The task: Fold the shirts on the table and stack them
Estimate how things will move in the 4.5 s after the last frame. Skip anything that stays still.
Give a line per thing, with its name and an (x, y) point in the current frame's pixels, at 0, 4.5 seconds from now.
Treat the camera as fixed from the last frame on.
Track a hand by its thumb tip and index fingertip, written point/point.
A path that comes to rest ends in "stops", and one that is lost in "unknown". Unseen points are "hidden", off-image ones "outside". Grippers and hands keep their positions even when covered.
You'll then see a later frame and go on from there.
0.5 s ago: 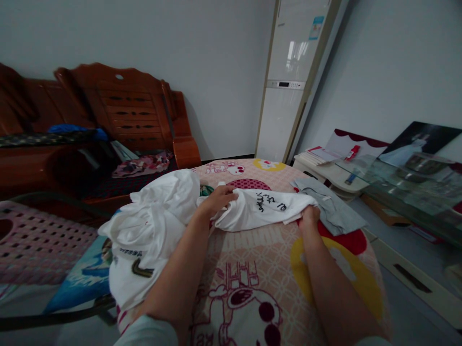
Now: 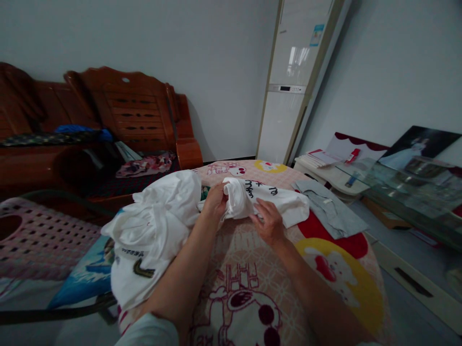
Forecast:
white T-shirt with black lettering: (263, 202) (262, 221)
right hand: (254, 215)/(254, 203) (304, 194)/(302, 192)

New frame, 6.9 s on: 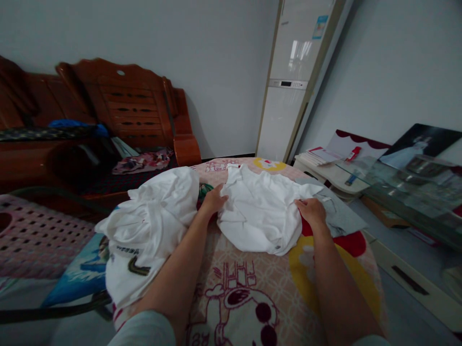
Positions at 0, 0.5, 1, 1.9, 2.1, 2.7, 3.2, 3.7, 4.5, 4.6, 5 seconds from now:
white T-shirt with black lettering: (260, 210) (260, 208) (253, 193) (248, 193) (249, 193) (250, 193) (251, 193) (257, 199) (269, 214) (269, 218) (263, 218)
left hand: (226, 197)/(224, 184) (230, 201)/(234, 194) (216, 192)/(207, 179) (232, 212)/(229, 200) (234, 214)/(232, 201) (231, 211)/(232, 199) (229, 207)/(232, 200) (226, 202)/(228, 199) (232, 226)/(218, 234) (232, 240)/(214, 243) (216, 240)/(197, 245)
right hand: (295, 200)/(298, 207) (286, 195)/(288, 186) (284, 169)/(289, 155) (270, 217)/(268, 215) (270, 217)/(267, 218) (264, 224)/(263, 223) (261, 222)/(264, 223) (313, 201)/(310, 199) (336, 210)/(335, 209) (333, 219)/(332, 218) (299, 208)/(297, 203)

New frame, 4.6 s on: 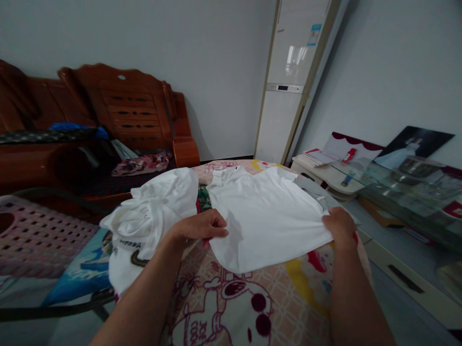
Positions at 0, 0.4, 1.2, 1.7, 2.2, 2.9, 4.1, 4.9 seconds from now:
white T-shirt with black lettering: (266, 217) (260, 217) (262, 217) (258, 225) (259, 222) (258, 221) (257, 225) (263, 223)
left hand: (229, 237)/(212, 240) (214, 236)/(196, 241) (212, 231)/(197, 238) (246, 223)/(248, 214) (252, 230)/(251, 213) (261, 255)/(267, 228) (216, 215)/(213, 201) (225, 231)/(215, 236)
right hand: (328, 218)/(327, 216) (295, 207)/(293, 202) (220, 277)/(222, 274) (285, 208)/(285, 206) (322, 220)/(321, 218) (328, 215)/(324, 210) (256, 227)/(253, 228) (244, 235)/(239, 233)

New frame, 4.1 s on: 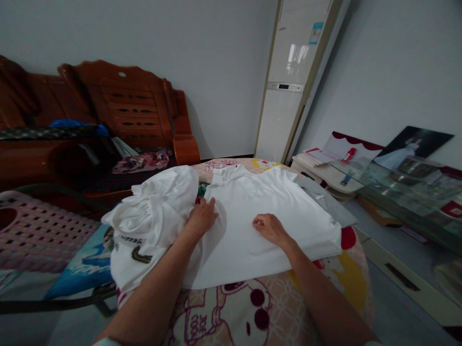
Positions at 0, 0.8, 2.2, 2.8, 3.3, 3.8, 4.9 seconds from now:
white T-shirt with black lettering: (256, 223) (262, 221) (272, 217) (276, 220) (278, 217) stops
left hand: (216, 213)/(213, 199) (224, 228)/(214, 233) (216, 185)/(216, 181) (245, 183)/(249, 172) (249, 188)/(256, 180) (234, 200)/(231, 186) (232, 192)/(232, 181)
right hand: (255, 225)/(252, 226) (243, 232)/(238, 230) (249, 238)/(239, 236) (270, 237)/(252, 226) (273, 236)/(261, 230) (278, 246)/(266, 238) (236, 264)/(241, 260)

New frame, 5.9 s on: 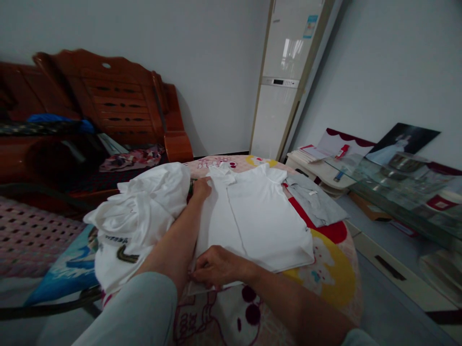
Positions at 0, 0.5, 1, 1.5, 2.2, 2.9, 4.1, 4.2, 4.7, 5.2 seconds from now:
white T-shirt with black lettering: (251, 221) (249, 220) (251, 220) (249, 221) (247, 223) (251, 225) (243, 224) (242, 223) (241, 224) (240, 227)
right hand: (194, 281)/(203, 284) (234, 233)/(241, 236) (237, 246)/(242, 248) (240, 250)/(247, 248) (254, 223)/(259, 227) (306, 222)/(306, 218) (268, 232)/(262, 226) (267, 235)/(261, 227) (271, 233)/(261, 226) (269, 236)/(258, 232)

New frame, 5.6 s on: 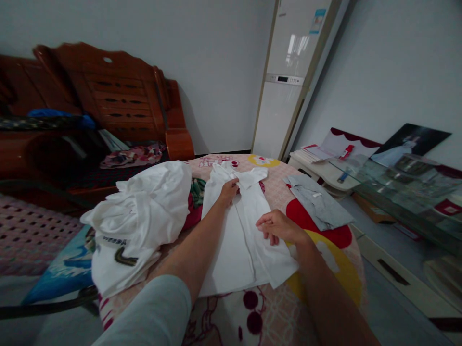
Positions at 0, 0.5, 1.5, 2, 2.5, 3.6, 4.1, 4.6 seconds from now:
left hand: (239, 187)/(241, 180) (240, 187)/(242, 180) (240, 189)/(244, 181) (241, 192)/(241, 184) (242, 205)/(246, 198) (277, 269)/(280, 267) (257, 224)/(256, 227) (245, 190)/(246, 181)
right hand: (258, 230)/(256, 230) (268, 196)/(266, 201) unknown

